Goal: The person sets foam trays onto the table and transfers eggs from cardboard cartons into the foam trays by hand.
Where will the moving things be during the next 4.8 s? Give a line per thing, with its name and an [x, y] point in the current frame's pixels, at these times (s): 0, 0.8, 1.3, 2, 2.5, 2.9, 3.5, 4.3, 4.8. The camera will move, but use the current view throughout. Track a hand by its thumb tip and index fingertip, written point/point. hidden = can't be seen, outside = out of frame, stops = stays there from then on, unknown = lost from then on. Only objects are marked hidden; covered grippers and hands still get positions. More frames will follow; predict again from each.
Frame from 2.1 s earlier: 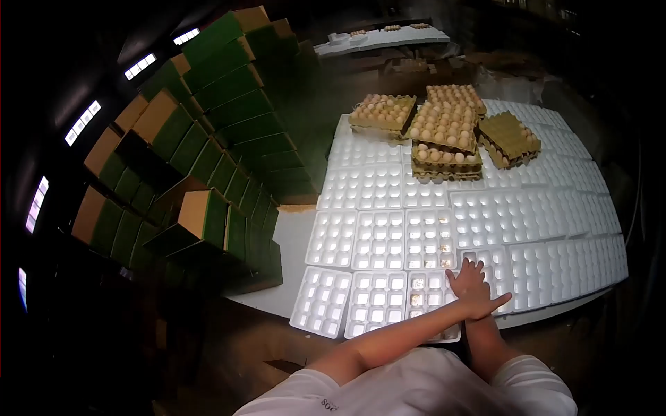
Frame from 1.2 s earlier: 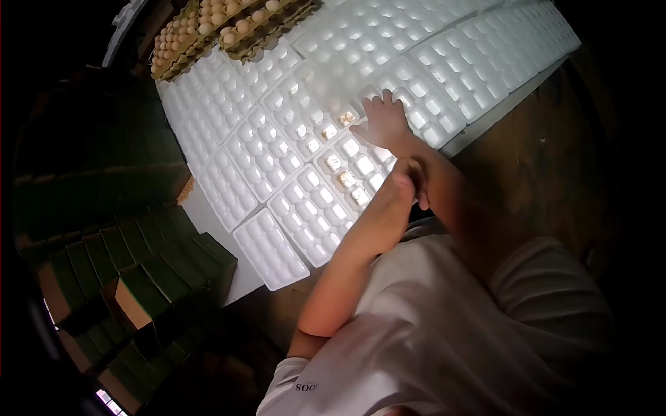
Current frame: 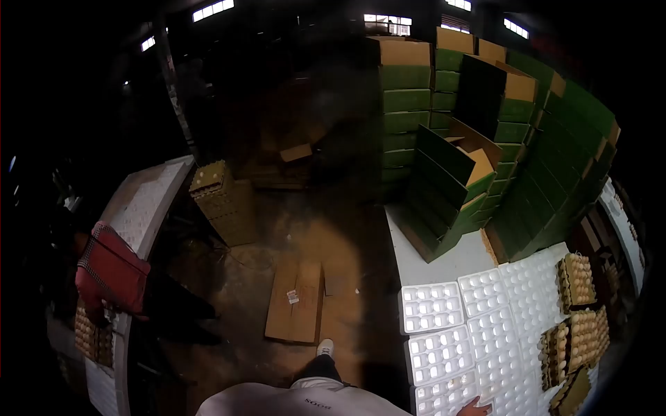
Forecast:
left hand: [282, 380]/[279, 383] [283, 287]/[284, 288] [282, 305]/[279, 310] [281, 183]/[282, 186] [308, 148]/[307, 153] [321, 134]/[318, 137] [335, 151]/[318, 161] [378, 200]/[387, 202] [388, 203]/[397, 205]
right hand: [474, 400]/[488, 406] [427, 315]/[448, 309] [411, 259]/[426, 257] [375, 216]/[383, 223] [331, 138]/[334, 146] [319, 96]/[323, 99] [343, 144]/[347, 150] [287, 258]/[283, 263] [343, 311]/[336, 324]

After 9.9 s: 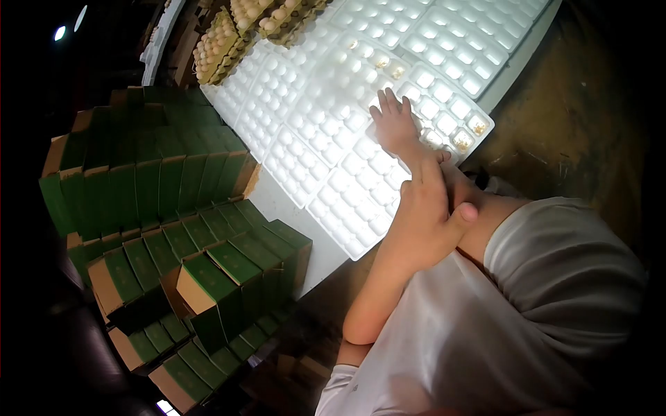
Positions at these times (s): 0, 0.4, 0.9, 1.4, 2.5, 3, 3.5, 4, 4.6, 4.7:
white foam egg tray: [344, 217] [344, 217] [344, 217] [344, 217] [344, 217] [344, 217] [344, 217] [339, 255] [353, 263] [353, 263]
left hand: [487, 207]/[445, 154] [456, 154]/[429, 144] [456, 146]/[421, 140] [484, 152]/[428, 161] [414, 115]/[425, 107] [415, 99]/[430, 95] [387, 117]/[412, 123] [399, 327]/[403, 322] [421, 301]/[426, 297] [414, 310]/[418, 305]

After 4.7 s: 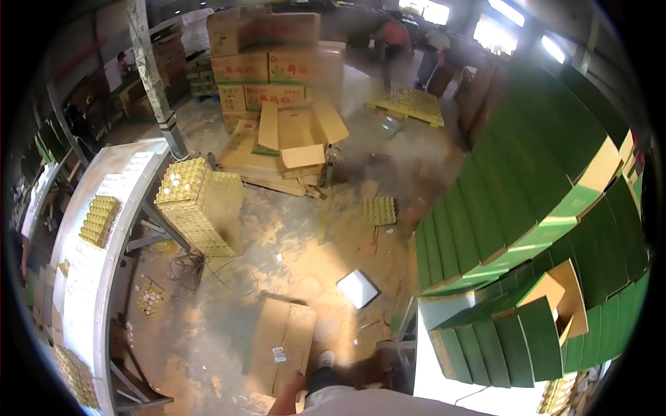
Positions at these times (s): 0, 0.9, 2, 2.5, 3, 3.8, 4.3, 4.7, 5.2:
white foam egg tray: [357, 289] [357, 289] [357, 289] [352, 292] [319, 306] [369, 368] [429, 411] [428, 407] outside
left hand: [303, 376]/[300, 377] [280, 390]/[276, 388] [346, 287]/[339, 280] [339, 282]/[337, 282] [297, 307]/[291, 290] [352, 364]/[349, 345] [413, 404]/[416, 387] outside/[419, 409] [410, 399]/[418, 387]
right hand: [419, 377]/[442, 366] [397, 370]/[399, 369] [370, 307]/[375, 311] [376, 297]/[370, 298] [344, 301]/[341, 297] [401, 374]/[406, 362] outside outside outside

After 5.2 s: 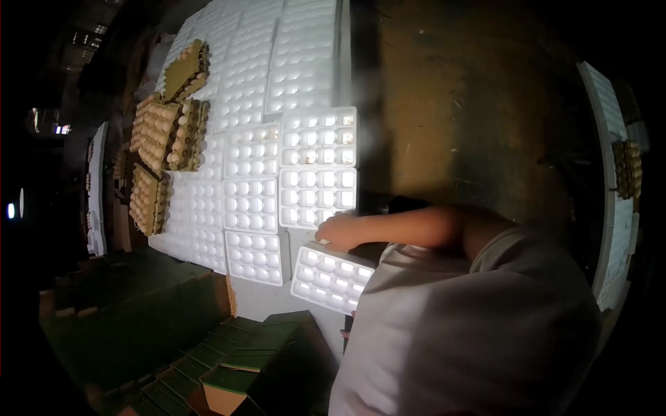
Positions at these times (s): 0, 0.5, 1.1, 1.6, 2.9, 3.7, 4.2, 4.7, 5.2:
white foam egg tray: [333, 279] [334, 269] [316, 264] stops
stained white foam egg tray: [318, 138] [318, 138] [324, 146] [341, 146] stops
left hand: [353, 311]/[343, 316] [341, 300]/[331, 304] [333, 213]/[307, 233] [323, 226]/[304, 234] [326, 227]/[306, 236] [271, 234]/[259, 244] [139, 183]/[149, 175] [128, 164]/[140, 156] [122, 169]/[131, 163]
right hand: [329, 246]/[323, 240] [357, 195]/[343, 179] [342, 144]/[309, 141] [326, 125]/[304, 123] [324, 124]/[301, 125] [287, 112]/[274, 111] [159, 106]/[167, 109] [158, 109]/[161, 108] [160, 83]/[164, 95]

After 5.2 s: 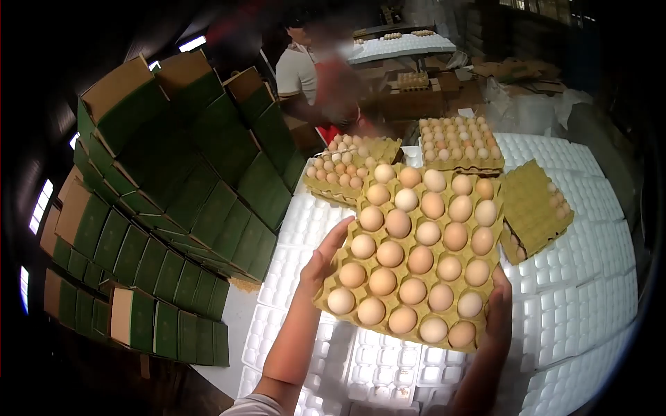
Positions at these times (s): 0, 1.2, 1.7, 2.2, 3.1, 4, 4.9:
cardboard flat of eggs: [416, 255] [377, 410] [375, 410] [372, 411] [378, 403] stops
pale egg: [340, 302] [340, 302] [340, 302] [340, 302] outside [224, 415] hidden
brown egg: [462, 334] [462, 334] [462, 334] [462, 334] outside outside outside
left hand: [316, 250]/[356, 221] outside outside outside outside [238, 415]/[232, 407] [245, 405]/[245, 398]
right hand: [502, 292]/[487, 260] outside outside outside outside outside outside

